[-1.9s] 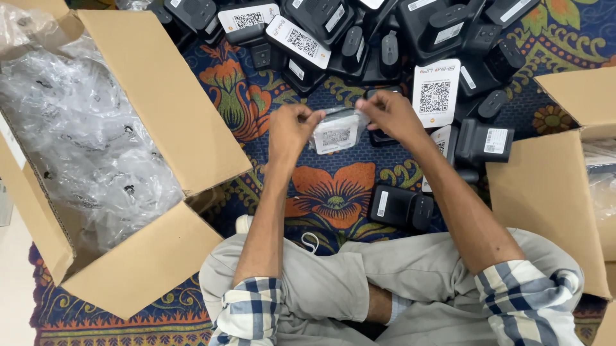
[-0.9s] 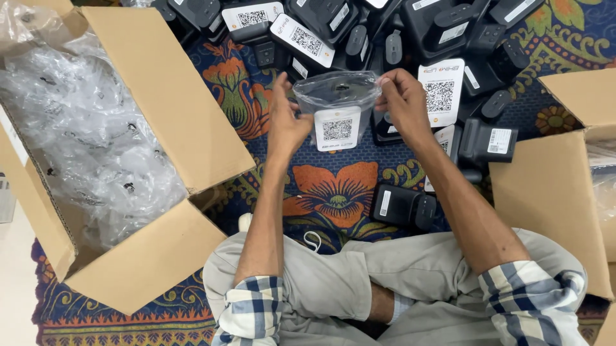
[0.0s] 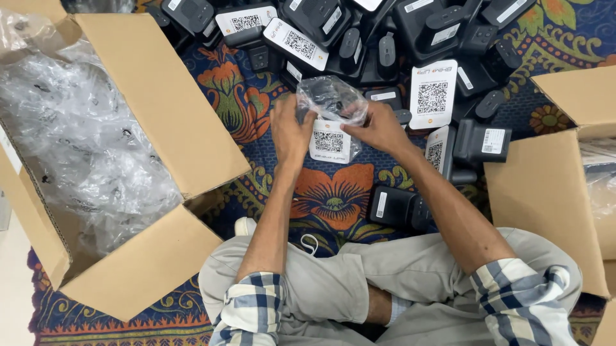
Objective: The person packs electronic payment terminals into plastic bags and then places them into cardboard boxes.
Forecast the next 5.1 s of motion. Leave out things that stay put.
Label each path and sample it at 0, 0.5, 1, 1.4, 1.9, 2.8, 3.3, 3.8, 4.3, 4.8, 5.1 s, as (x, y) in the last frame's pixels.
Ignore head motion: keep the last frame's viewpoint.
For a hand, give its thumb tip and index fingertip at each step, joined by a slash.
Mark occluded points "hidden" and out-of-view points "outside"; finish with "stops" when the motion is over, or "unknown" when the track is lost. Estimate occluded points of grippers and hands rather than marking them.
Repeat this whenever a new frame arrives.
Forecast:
black payment terminal with white QR face: (331, 140) (331, 122) (334, 129) (336, 144) (332, 144) (333, 143) (335, 138) (334, 137) (335, 138) (334, 140) (337, 146)
clear plastic bag: (332, 109) (343, 100) (334, 105) (335, 118) (332, 118) (334, 116) (335, 113) (335, 108) (336, 109) (337, 109) (336, 123)
left hand: (313, 112)/(304, 101) (328, 122)/(304, 90) (336, 118)/(306, 93) (335, 130)/(329, 113) (316, 104)/(310, 87) (316, 115)/(290, 76) (310, 99)/(319, 104) (324, 127)/(323, 113) (311, 105)/(316, 106) (304, 98)/(317, 105) (308, 100)/(319, 109)
right hand: (344, 131)/(344, 118) (335, 131)/(337, 121) (331, 144)/(341, 103) (350, 123)/(350, 110) (379, 107)/(350, 95) (361, 114)/(368, 68) (370, 86)/(365, 96) (350, 122)/(347, 110) (361, 103)/(355, 107) (374, 90)/(357, 105) (363, 97)/(353, 112)

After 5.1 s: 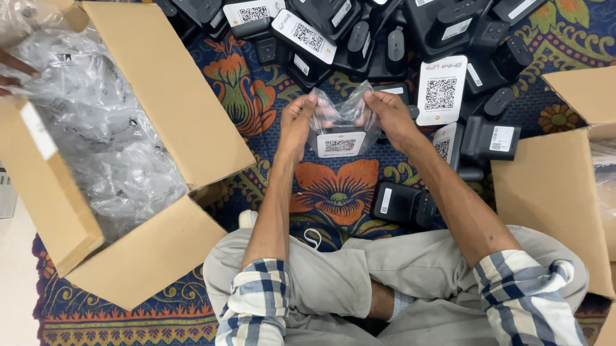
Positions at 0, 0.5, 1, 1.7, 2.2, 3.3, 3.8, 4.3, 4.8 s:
black payment terminal with white QR face: (341, 141) (337, 153) (338, 153) (332, 152) (334, 148) (331, 145) (330, 132) (320, 124) (335, 127)
clear plastic bag: (341, 117) (335, 125) (336, 129) (330, 133) (332, 141) (333, 140) (328, 127) (322, 121) (336, 130)
left hand: (313, 94)/(324, 103) (302, 108)/(311, 114) (303, 119)/(295, 102) (287, 130)/(310, 94) (304, 134)/(320, 119) (320, 131)/(320, 132) (333, 112)/(312, 120) (313, 125)/(305, 104) (326, 121)/(322, 95)
right hand: (368, 92)/(357, 107) (368, 100)/(359, 112) (367, 106)/(355, 91) (365, 124)/(342, 105) (358, 127)/(343, 118) (348, 156)/(342, 131) (331, 141)/(343, 139) (321, 145)/(327, 135) (344, 123)/(341, 109)

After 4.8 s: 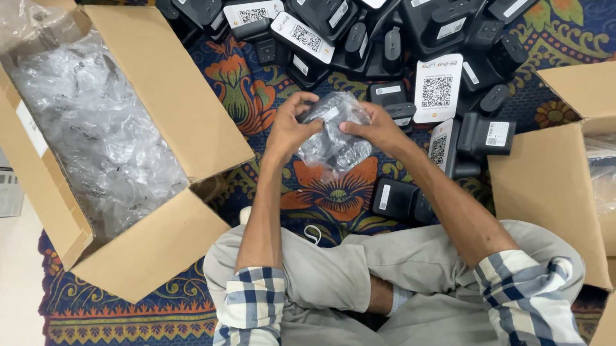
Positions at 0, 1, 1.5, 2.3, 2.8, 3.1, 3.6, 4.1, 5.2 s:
black payment terminal with white QR face: (333, 132) (330, 111) (344, 113) (347, 109) (342, 110) (349, 112) (443, 106) outside outside
clear plastic bag: (334, 135) (330, 114) (344, 115) (347, 111) (342, 112) (349, 115) (441, 110) outside outside
left hand: (324, 126)/(319, 100) (332, 116)/(324, 101) (340, 118)/(332, 101) (341, 113)/(344, 101) (338, 107)/(306, 92) (346, 112)/(333, 98) (420, 119)/(402, 102) (607, 142)/outside (544, 170)/(564, 149)
right hand: (342, 128)/(338, 114) (354, 115)/(345, 102) (349, 115)/(381, 95) (343, 115)/(348, 95) (342, 113)/(346, 89) (348, 120)/(348, 96) (442, 115)/(462, 71) outside outside

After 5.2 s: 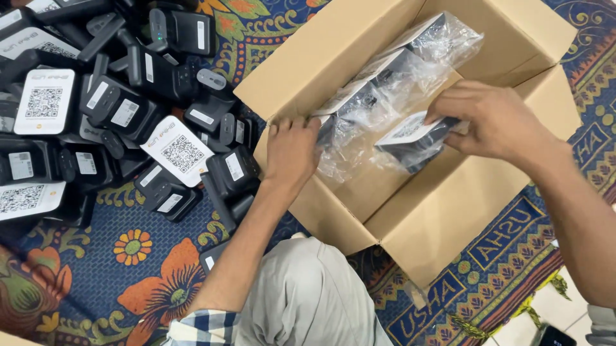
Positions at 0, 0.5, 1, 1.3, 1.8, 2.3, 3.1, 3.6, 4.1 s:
black payment terminal with white QR face: (416, 139) (346, 157) (342, 161) (347, 156) (347, 158) (348, 165) stops
clear plastic bag: (412, 144) (344, 157) (341, 161) (346, 156) (345, 159) (350, 165) stops
black payment terminal with white QR face: (166, 190) (166, 190) (166, 190) (166, 190) (166, 190) (166, 190) (179, 199) (202, 178) (134, 238)
left hand: (320, 149)/(317, 124) (311, 134)/(312, 136) (313, 137)/(316, 135) (313, 128)/(315, 128) (320, 145)/(315, 131) (264, 157)/(260, 146) (150, 249)/(115, 231) (156, 228)/(115, 214) (118, 221)/(117, 219)
right hand: (450, 140)/(434, 119) (361, 161)/(354, 153) (357, 173)/(349, 161) (360, 170)/(351, 160) (376, 175)/(348, 152) (279, 148)/(274, 141) (186, 220)/(167, 197) (217, 190)/(202, 182) (168, 245)/(141, 235)

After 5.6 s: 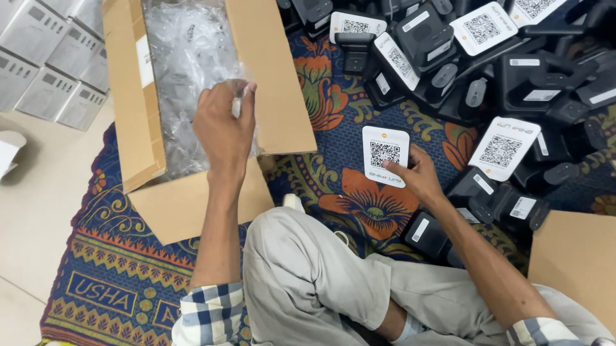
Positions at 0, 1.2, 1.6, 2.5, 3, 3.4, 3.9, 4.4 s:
black payment terminal with white QR face: (385, 156) (413, 151) stops
clear plastic bag: (236, 96) (421, 146) (411, 141) (413, 130) (417, 135) (413, 136) (417, 138) (407, 138)
left hand: (249, 87)/(244, 89) (416, 128)/(420, 133) (412, 120)/(393, 112) (382, 124)/(389, 116) (394, 113)/(399, 117) (405, 134)/(395, 127) (396, 134)/(403, 133) (375, 133)/(375, 115)
right hand: (384, 164)/(386, 154) (452, 113)/(447, 120) (430, 135)/(430, 123) (444, 122)/(438, 114) (428, 132)/(438, 125) (433, 133)/(429, 126) (444, 140)/(448, 130) (431, 147)/(435, 126)

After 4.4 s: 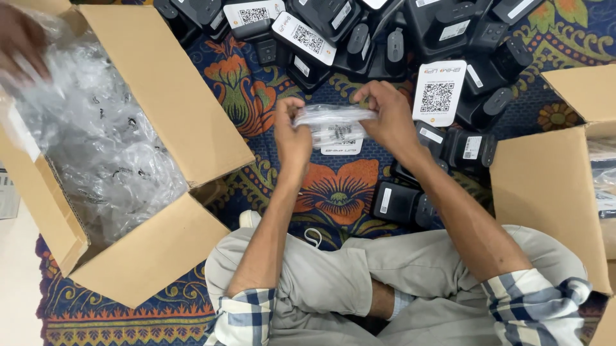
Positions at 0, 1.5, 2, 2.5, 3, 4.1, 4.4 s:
black payment terminal with white QR face: (342, 136) (342, 136) (377, 93) (361, 96) (365, 99) (360, 112) (354, 117)
clear plastic bag: (334, 122) (307, 102) (301, 101) (316, 113) (329, 123) (334, 134) (343, 139)
left hand: (303, 125)/(296, 106) (280, 99)/(278, 92) (272, 96)/(269, 95) (316, 108)/(317, 106) (335, 120)/(343, 106) (331, 142)/(329, 137) (325, 140)/(335, 137)
right hand: (360, 124)/(356, 103) (361, 112)/(367, 89) (396, 83)/(391, 79) (381, 76)/(366, 81) (382, 82)/(366, 88) (369, 109)/(372, 101) (362, 116)/(375, 106)

